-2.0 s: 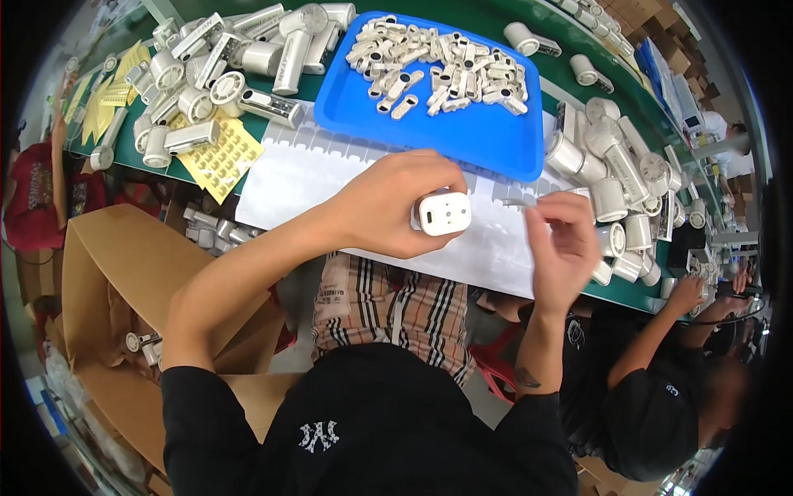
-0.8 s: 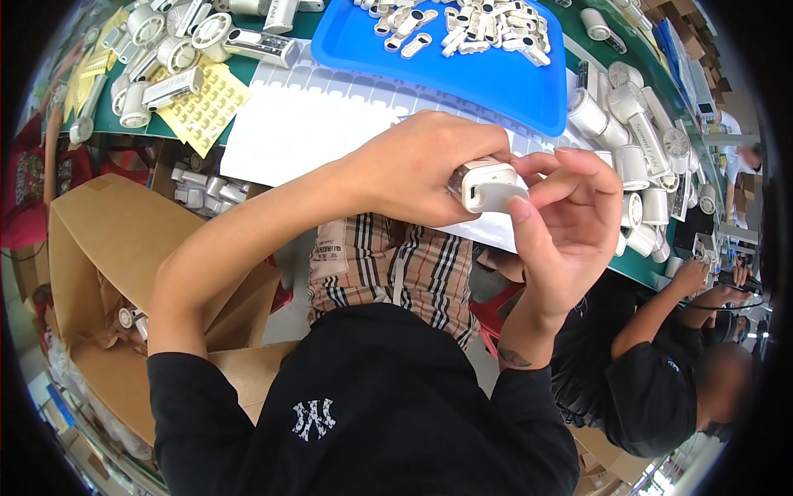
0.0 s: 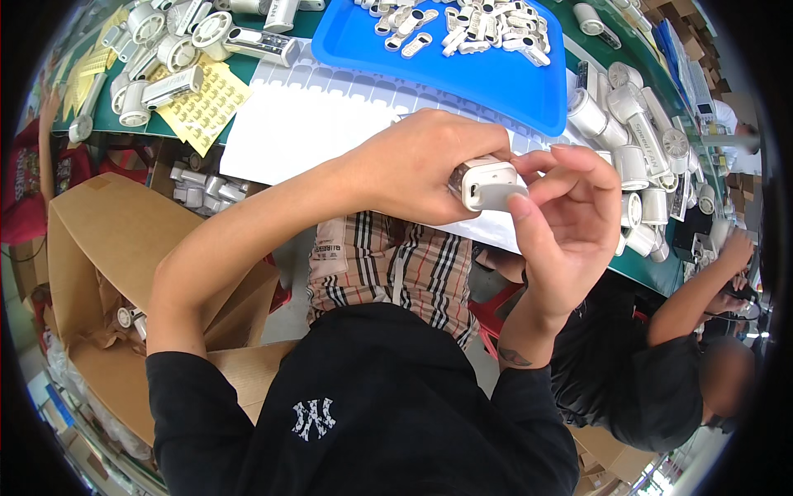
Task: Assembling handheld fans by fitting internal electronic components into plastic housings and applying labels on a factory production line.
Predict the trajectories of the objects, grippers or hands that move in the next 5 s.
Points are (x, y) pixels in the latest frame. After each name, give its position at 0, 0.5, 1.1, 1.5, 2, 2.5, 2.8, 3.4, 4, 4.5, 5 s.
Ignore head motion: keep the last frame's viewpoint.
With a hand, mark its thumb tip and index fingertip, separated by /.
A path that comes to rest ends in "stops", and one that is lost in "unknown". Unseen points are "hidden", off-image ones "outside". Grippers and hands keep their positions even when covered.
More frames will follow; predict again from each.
white handheld fan: (486, 185) (486, 184) (485, 182) (483, 181) (465, 170) outside (105, 25) (100, 97) hidden hidden hidden
grey sticker label: (499, 196) (497, 192) (493, 191) (489, 185) (472, 173) outside hidden hidden hidden hidden hidden
right hand: (508, 206)/(557, 146) (506, 203)/(557, 142) (500, 202)/(546, 151) (493, 194)/(541, 140) (492, 152)/(485, 118) (502, 155)/(494, 139) (495, 176)/(491, 162) (517, 94)/(517, 82) (432, 53)/(430, 42) (408, 45)/(409, 35) (423, 61)/(424, 50)

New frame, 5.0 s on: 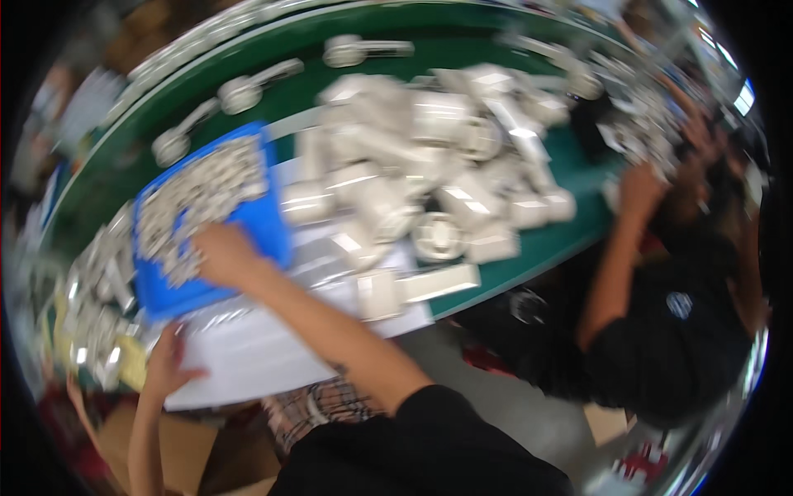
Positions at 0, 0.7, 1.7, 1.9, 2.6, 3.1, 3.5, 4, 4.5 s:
white handheld fan: (183, 134) (180, 137) (135, 333) (185, 360) (227, 344) (225, 333) (227, 338) (233, 353) (230, 350)
small white button panel with black circle: hidden hidden (198, 216) (190, 216) (301, 294) (317, 297) (229, 293) (216, 315) (216, 314)
left hand: (206, 377)/(179, 322) (169, 144)/(155, 123) (126, 340)/(110, 306) (163, 359)/(158, 335) (219, 381)/(200, 342) (217, 373)/(195, 337) (217, 377)/(195, 340) (210, 382)/(201, 362) (208, 377)/(197, 356)
right hand: (203, 265)/(201, 253) (201, 256)/(205, 249) (195, 224)/(196, 220) (190, 227)/(191, 221) (298, 298)/(292, 285) (321, 305)/(314, 289) (230, 301)/(227, 289) (214, 324)/(215, 313) (213, 320)/(211, 311)

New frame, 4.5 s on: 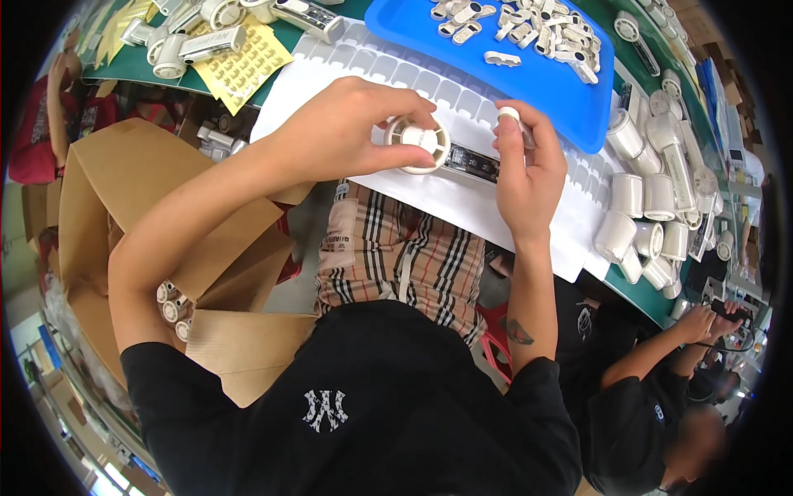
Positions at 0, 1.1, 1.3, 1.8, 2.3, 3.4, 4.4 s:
white handheld fan: (449, 154) (449, 161) (451, 162) (450, 167) (451, 154) (443, 171) (453, 165)
small white button panel with black circle: (509, 118) (457, 158) (457, 158) (453, 157) (459, 148) (434, 184) (443, 174)
left hand: (417, 158)/(425, 126) (433, 175)/(445, 134) (436, 173)/(446, 135) (438, 173)/(451, 135) (435, 164)/(449, 125) (422, 183)/(438, 151) (437, 172)/(458, 130)
right hand: (502, 119)/(499, 109) (469, 175)/(462, 151) (469, 175)/(462, 153) (470, 168)/(464, 153) (475, 167)/(470, 145) (448, 194)/(454, 143) (444, 186)/(455, 139)

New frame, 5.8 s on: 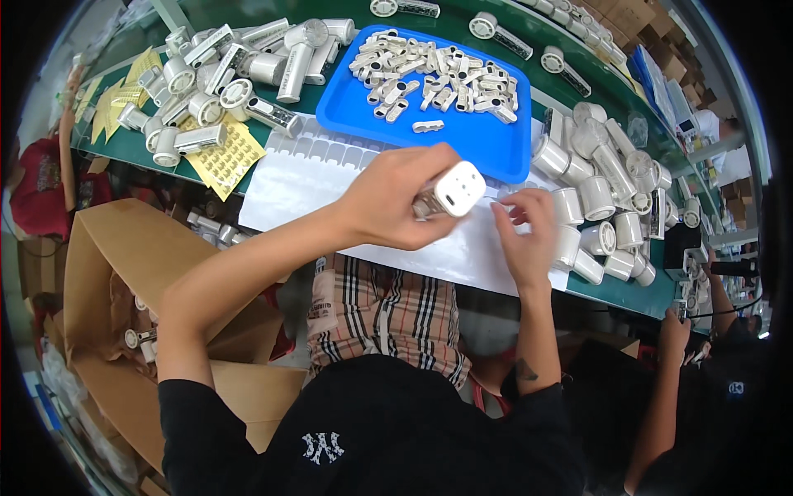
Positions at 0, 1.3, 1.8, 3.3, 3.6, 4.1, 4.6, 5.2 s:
white handheld fan: (451, 192) (455, 221) (457, 223) (454, 215) (446, 195) (140, 67) (137, 131) (138, 101)
grey sticker label: (498, 201) (465, 229) (467, 230) (459, 215) (450, 194) (157, 61) hidden hidden
left hand: (453, 212)/(456, 176) (475, 242)/(468, 206) (476, 242)/(467, 207) (449, 228)/(464, 202) (447, 213)/(458, 189) (168, 78)/(165, 50) (140, 148)/(139, 118) outside
right hand: (502, 208)/(505, 200) (472, 235)/(505, 185) (473, 237)/(507, 187) (477, 198)/(469, 171) (483, 172)/(466, 155) (522, 191)/(512, 177) (467, 138)/(462, 127) (435, 137)/(434, 122)

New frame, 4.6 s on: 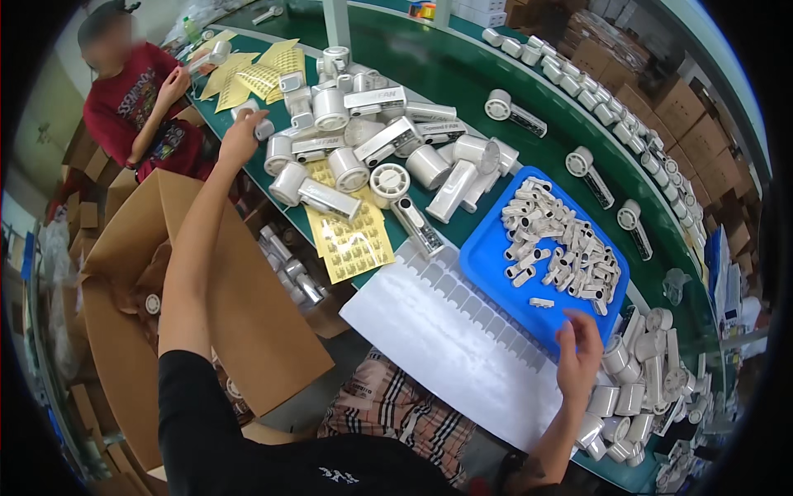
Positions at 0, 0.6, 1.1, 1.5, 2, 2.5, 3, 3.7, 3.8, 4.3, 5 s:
white handheld fan: (256, 125) (279, 114) hidden hidden hidden hidden hidden hidden hidden hidden hidden
white handheld fan: (513, 113) (513, 113) (509, 111) (544, 135) (482, 368) (496, 359) (505, 347) (502, 350) (502, 353) (490, 366) (489, 366)
small white button panel with black circle: (541, 303) (545, 304) (538, 308) (573, 290) (572, 376) (550, 378) (528, 370) (528, 370) (528, 371) (507, 376) (492, 374)
left hand: (251, 141)/(262, 110) (437, 67)/(433, 50) (483, 115)/(491, 90) (526, 148)/(522, 104) (465, 379)/(483, 338) (463, 371)/(494, 344) (474, 360)/(494, 321) (471, 363)/(488, 330) (471, 362)/(496, 324) (474, 378)/(494, 352) (473, 376)/(487, 360)
right hand: (563, 325)/(564, 313) (538, 307)/(544, 293) (525, 315)/(535, 303) (573, 292)/(572, 287) (564, 368)/(565, 357) (544, 377)/(546, 361) (524, 369)/(527, 354) (523, 372)/(529, 355) (523, 374)/(530, 356) (511, 381)/(515, 365) (501, 383)/(501, 368)

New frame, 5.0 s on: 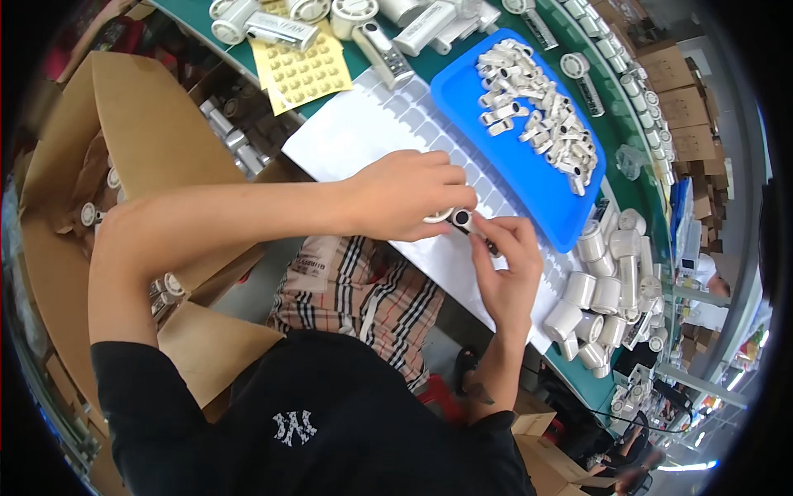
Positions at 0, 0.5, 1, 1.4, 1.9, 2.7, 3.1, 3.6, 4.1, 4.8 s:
white handheld fan: (458, 221) (446, 201) (448, 197) (452, 215) (448, 207) (508, 110) (500, 150) (468, 218) (472, 230) (470, 234)
grey sticker label: hidden hidden hidden hidden hidden hidden (519, 220) (541, 270) (490, 246) (487, 246)
small white button panel with black circle: (467, 222) (456, 204) (446, 200) (444, 219) (438, 212) (477, 134) (456, 163) hidden hidden hidden
left hand: (442, 229)/(459, 207) (434, 219)/(453, 197) (423, 200)/(441, 184) (426, 221)/(443, 199) (424, 208)/(449, 184) (483, 157)/(509, 85) (483, 179)/(491, 133) (448, 226)/(485, 206) (452, 236)/(480, 218) (449, 234)/(476, 216)
right hand: (475, 240)/(476, 219) (467, 220)/(467, 206) (446, 221)/(465, 182) (441, 233)/(461, 191) (435, 224)/(456, 188) (519, 234)/(523, 220) (519, 233)/(525, 220) (540, 274)/(555, 271) (500, 253)/(563, 199) (500, 252)/(555, 195)

